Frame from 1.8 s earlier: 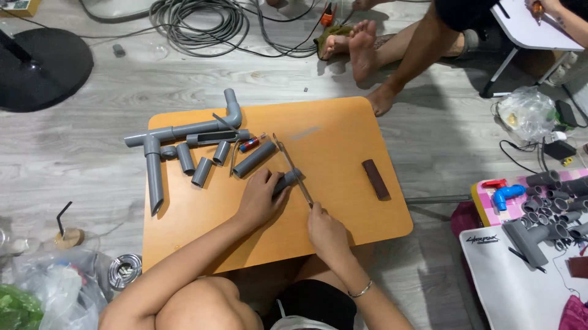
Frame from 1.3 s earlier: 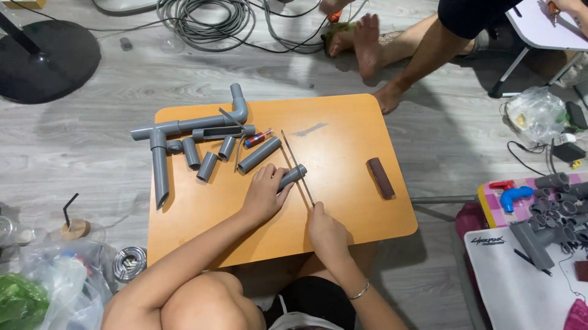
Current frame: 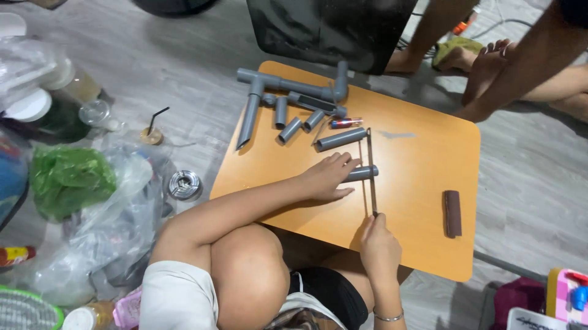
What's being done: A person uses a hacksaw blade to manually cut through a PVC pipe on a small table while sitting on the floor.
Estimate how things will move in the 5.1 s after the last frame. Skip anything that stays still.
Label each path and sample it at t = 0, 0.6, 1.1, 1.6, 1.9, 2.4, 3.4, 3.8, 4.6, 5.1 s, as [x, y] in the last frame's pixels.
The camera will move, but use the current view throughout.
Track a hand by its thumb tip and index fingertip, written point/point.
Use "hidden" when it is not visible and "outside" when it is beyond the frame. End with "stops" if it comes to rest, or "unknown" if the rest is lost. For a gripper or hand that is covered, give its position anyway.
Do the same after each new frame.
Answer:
short gray PVC pipe with notched end: [355, 174] [334, 175] [334, 175] [336, 175] [342, 173] [344, 173] [359, 174] stops
left hand: [348, 190]/[358, 162] [278, 244]/[296, 248] [290, 195]/[304, 197] [332, 182]/[334, 168] [334, 182]/[335, 165] [342, 181]/[339, 168] [352, 181]/[350, 170] stops
right hand: [370, 219]/[374, 227] [369, 221]/[371, 225] [367, 221]/[367, 221] stops

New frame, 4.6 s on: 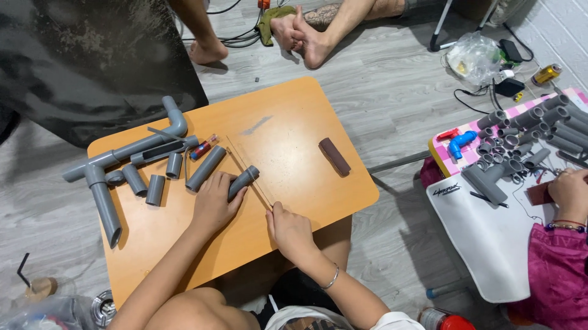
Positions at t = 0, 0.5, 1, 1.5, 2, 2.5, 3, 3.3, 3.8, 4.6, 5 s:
hacksaw blade: [250, 172] [251, 172] [252, 172] [253, 175] [250, 173] [253, 181] [253, 170] [261, 192] [257, 175] [258, 181] [260, 183]
right hand: [267, 212]/[276, 218] [267, 212]/[277, 218] [266, 215]/[276, 219] [268, 218]/[278, 215] [272, 214]/[279, 218] [273, 219]/[283, 229] [268, 210]/[277, 222] [279, 233]/[288, 244] [272, 214]/[282, 221] [270, 220]/[279, 232] [273, 219]/[272, 232]

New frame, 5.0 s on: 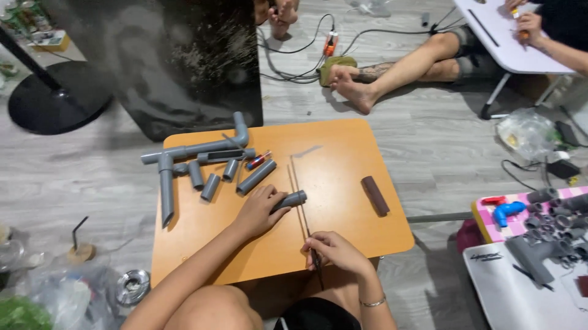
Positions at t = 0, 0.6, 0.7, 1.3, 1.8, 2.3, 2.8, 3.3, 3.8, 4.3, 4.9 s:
hacksaw blade: [302, 204] [302, 202] [302, 201] [301, 198] [301, 197] [302, 195] [302, 193] [300, 180] [303, 208] [295, 188] [299, 185]
right hand: [309, 240]/[305, 253] [307, 235]/[303, 248] [308, 234]/[304, 247] [306, 233]/[305, 247] [307, 233]/[305, 247] [311, 229]/[307, 244] [306, 235]/[313, 243] [303, 220]/[307, 230] [311, 254]/[319, 261] [301, 231]/[308, 240] [303, 224]/[308, 235]

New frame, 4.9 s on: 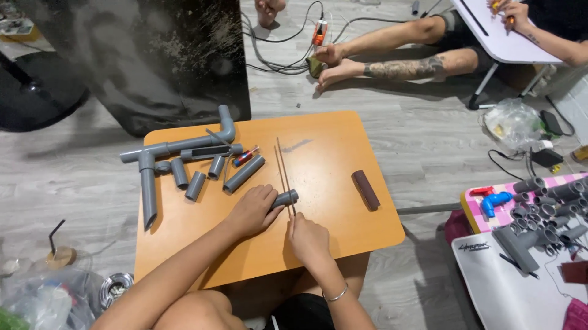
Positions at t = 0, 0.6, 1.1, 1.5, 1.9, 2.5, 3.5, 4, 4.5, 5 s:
hacksaw blade: [287, 178] [287, 192] [288, 198] [283, 182] [289, 179] [291, 203] [289, 202] [281, 184] [283, 187] [285, 189]
right hand: [291, 217]/[297, 229] [296, 235]/[303, 245] [297, 242]/[304, 252] [291, 224]/[298, 234] [292, 223]/[299, 232] [302, 246]/[311, 261] [301, 247]/[310, 260] [289, 221]/[298, 233] [293, 228]/[297, 240] [291, 226]/[296, 241]

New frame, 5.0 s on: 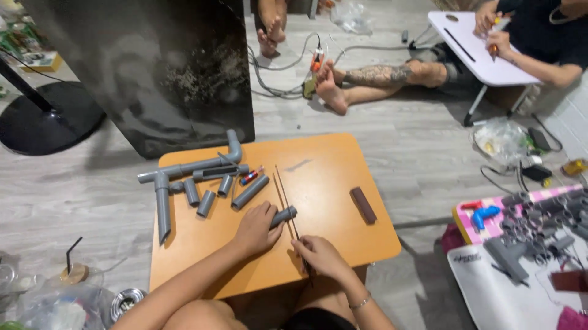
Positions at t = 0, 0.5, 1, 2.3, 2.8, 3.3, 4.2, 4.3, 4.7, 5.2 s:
hacksaw blade: [288, 207] [285, 203] [284, 209] [279, 216] [277, 217] [280, 215] [279, 216] [280, 218] [283, 216] [280, 204]
short gray PVC pipe with notched end: [279, 217] [278, 219] [273, 216] [263, 223] [263, 223] [263, 223] [264, 223] [267, 224] [273, 221] [276, 225]
left hand: [282, 224]/[275, 216] [281, 226]/[273, 220] [275, 223]/[270, 216] outside outside [230, 263]/[246, 272] [257, 250]/[254, 235] [262, 247]/[256, 223] [271, 230]/[264, 223] [277, 232]/[268, 223]
right hand: [294, 242]/[299, 258] [295, 243]/[302, 251] [296, 251]/[305, 255] [295, 259]/[303, 266] [294, 258]/[302, 268] [294, 257]/[302, 264] [295, 259]/[303, 263] [295, 259]/[303, 264] [297, 258]/[305, 264] [292, 244]/[298, 253]

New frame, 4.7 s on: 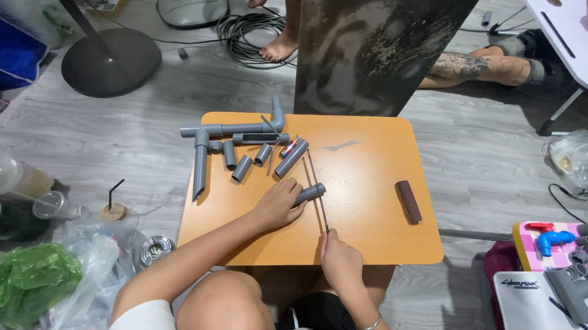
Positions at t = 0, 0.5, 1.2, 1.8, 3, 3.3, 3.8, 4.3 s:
hacksaw blade: [318, 191] [317, 178] [318, 182] [316, 182] [319, 204] [317, 197] [318, 202] [313, 178]
right hand: [325, 235]/[332, 243] [322, 220]/[326, 231] [325, 227]/[331, 237] [321, 225]/[327, 240] [325, 251]/[332, 263] [323, 241]/[330, 252] [324, 248]/[331, 256] [318, 221]/[326, 233]

